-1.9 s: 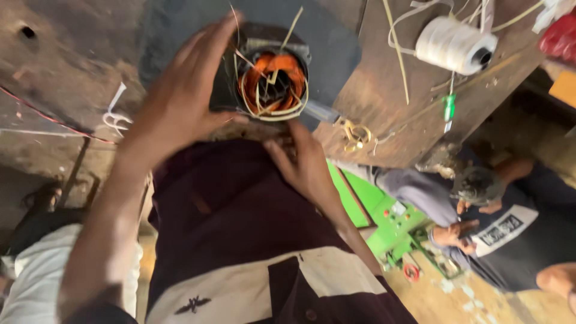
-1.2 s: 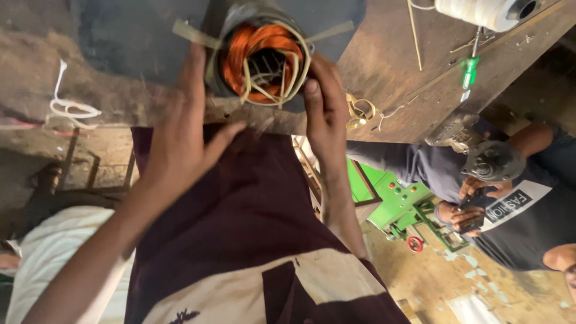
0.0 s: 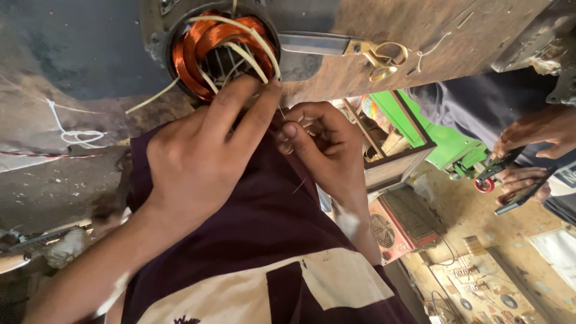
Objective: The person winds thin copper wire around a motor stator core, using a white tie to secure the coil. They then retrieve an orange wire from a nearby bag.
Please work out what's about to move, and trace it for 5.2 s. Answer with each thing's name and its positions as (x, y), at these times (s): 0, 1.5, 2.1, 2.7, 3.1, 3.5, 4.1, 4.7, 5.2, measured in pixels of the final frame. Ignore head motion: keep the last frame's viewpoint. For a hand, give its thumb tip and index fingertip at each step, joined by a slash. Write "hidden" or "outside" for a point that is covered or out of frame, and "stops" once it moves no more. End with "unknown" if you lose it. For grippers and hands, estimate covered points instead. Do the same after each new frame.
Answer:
left hand: (251, 113)/(267, 86) (280, 108)/(278, 92) (275, 103)/(274, 84) (277, 105)/(281, 83) (279, 109)/(282, 85) (276, 112)/(281, 84) (275, 107)/(282, 84) (277, 108)/(294, 82) (277, 102)/(287, 76)
right hand: (290, 129)/(291, 116) (315, 107)/(318, 97) (311, 118)/(316, 113) (300, 109)/(300, 100) (307, 96)/(306, 92) (298, 97)/(299, 89) (302, 122)/(301, 117) (300, 108)/(298, 106) (310, 91)/(308, 73)

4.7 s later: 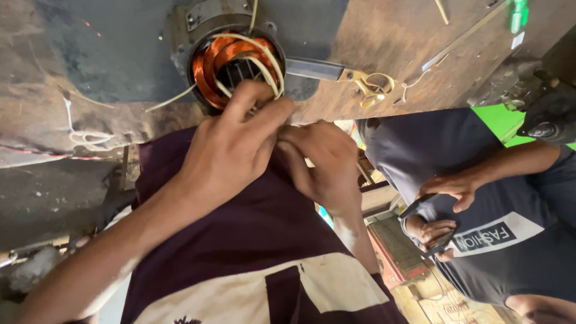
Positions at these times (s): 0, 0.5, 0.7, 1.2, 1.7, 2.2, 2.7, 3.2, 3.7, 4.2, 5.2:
left hand: (276, 124)/(291, 103) (276, 118)/(285, 97) (271, 119)/(275, 96) (266, 115)/(278, 94) (266, 118)/(281, 96) (267, 117)/(281, 96) (267, 118)/(281, 94) (268, 115)/(281, 94) (268, 115)/(280, 94) (278, 115)/(276, 104) (269, 119)/(280, 96)
right hand: (295, 125)/(293, 123) (304, 112)/(303, 97) (307, 115)/(321, 105) (297, 120)/(293, 112) (301, 135)/(300, 129) (298, 124)/(295, 116) (285, 136)/(290, 124) (298, 118)/(287, 122) (301, 127)/(313, 116) (297, 117)/(304, 105) (286, 147)/(313, 131)

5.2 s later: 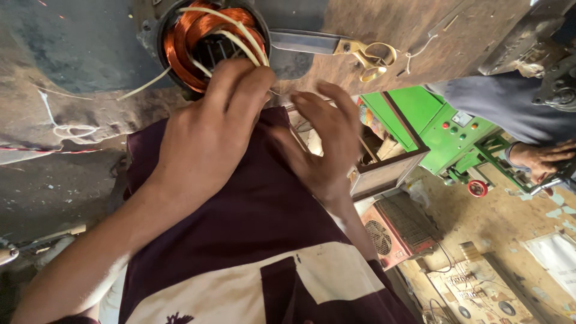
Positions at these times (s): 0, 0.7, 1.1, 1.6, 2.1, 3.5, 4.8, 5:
brass-handled scissors: (343, 46) (343, 46) (343, 46) (343, 46) (343, 46) (362, 47) (368, 47) outside
left hand: (254, 101)/(262, 74) (254, 102)/(263, 81) (261, 98)/(269, 77) (253, 103)/(265, 76) (253, 104)/(266, 85) (296, 107)/(295, 93) (307, 115)/(306, 98) (347, 82)/(349, 64)
right hand: (277, 130)/(303, 111) (279, 117)/(266, 106) (291, 101)/(283, 103) (285, 107)/(300, 87) (287, 84)/(284, 77) (369, 77)/(342, 53) (347, 51)/(352, 43) outside

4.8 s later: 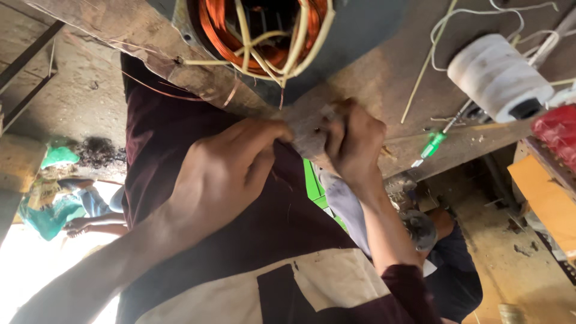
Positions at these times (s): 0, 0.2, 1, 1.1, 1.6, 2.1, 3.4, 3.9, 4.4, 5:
brass-handled scissors: (337, 121) (374, 105) (390, 111) stops
left hand: (275, 143)/(289, 125) (329, 138)/(345, 125) (255, 99)/(260, 69) (257, 92)/(260, 62) (265, 88)/(269, 68) (265, 86)/(273, 59) (223, 54)/(227, 23) (245, 51)/(255, 18) (261, 39)/(270, 8) (253, 45)/(262, 17)
right hand: (330, 112)/(333, 108) (371, 96)/(379, 88) (266, 117)/(281, 98) (267, 115)/(280, 96) (264, 107)/(288, 92) (267, 97)/(290, 88) (264, 88)/(268, 54) (270, 85)/(271, 61) (277, 68)/(295, 58) (277, 65)/(291, 58)

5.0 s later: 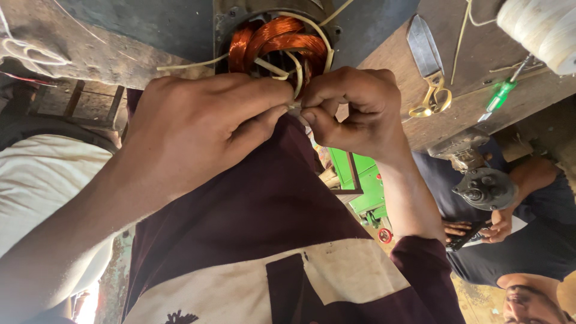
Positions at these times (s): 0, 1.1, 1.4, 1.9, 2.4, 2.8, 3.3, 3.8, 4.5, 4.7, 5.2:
motor stator with copper coils: (278, 51) (278, 51) (278, 51) (278, 51) (278, 51) (278, 51) (278, 51) (278, 51) (269, 63) (270, 63) (275, 59)
left hand: (280, 114)/(281, 96) (286, 118)/(282, 95) (276, 121)/(276, 95) (273, 125)/(283, 104) (282, 127)/(302, 113) (297, 133)/(291, 114) (297, 131)/(305, 119) (274, 142)/(283, 125) (204, 109)/(201, 19) (239, 107)/(214, 37) (233, 117)/(210, 88)
right hand: (301, 108)/(309, 102) (301, 120)/(312, 98) (307, 109)/(312, 89) (329, 117)/(325, 108) (339, 127)/(327, 113) (337, 119)/(330, 116) (337, 117)/(334, 111) (346, 111)/(354, 103) (272, 122)/(310, 79) (289, 109)/(318, 57) (340, 88)/(340, 60)

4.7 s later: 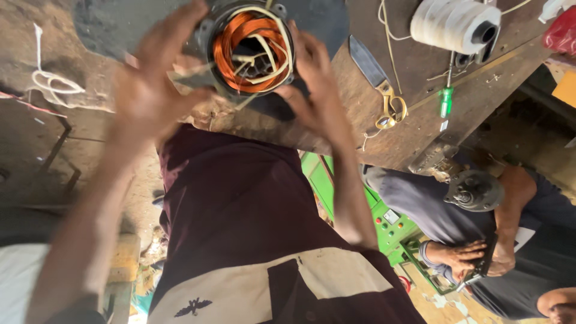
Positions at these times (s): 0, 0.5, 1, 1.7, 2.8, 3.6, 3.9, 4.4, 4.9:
motor stator with copper coils: (249, 49) (253, 49) (232, 57) stops
left hand: (227, 88)/(202, 7) (222, 110)/(200, 61) (229, 147)/(234, 134) (183, 159)/(201, 149) (160, 248)/(183, 221) (26, 212)/(60, 163) (159, 113)/(151, 43) (176, 110)/(179, 90) (238, 99)/(245, 79)
right hand: (270, 83)/(286, 29) (310, 65)/(304, 29) (276, 131)/(283, 110) (254, 162)/(254, 147) (276, 166)/(278, 161) (326, 174)/(325, 167) (307, 144)/(303, 132) (254, 109)/(263, 90) (267, 102)/(269, 93)

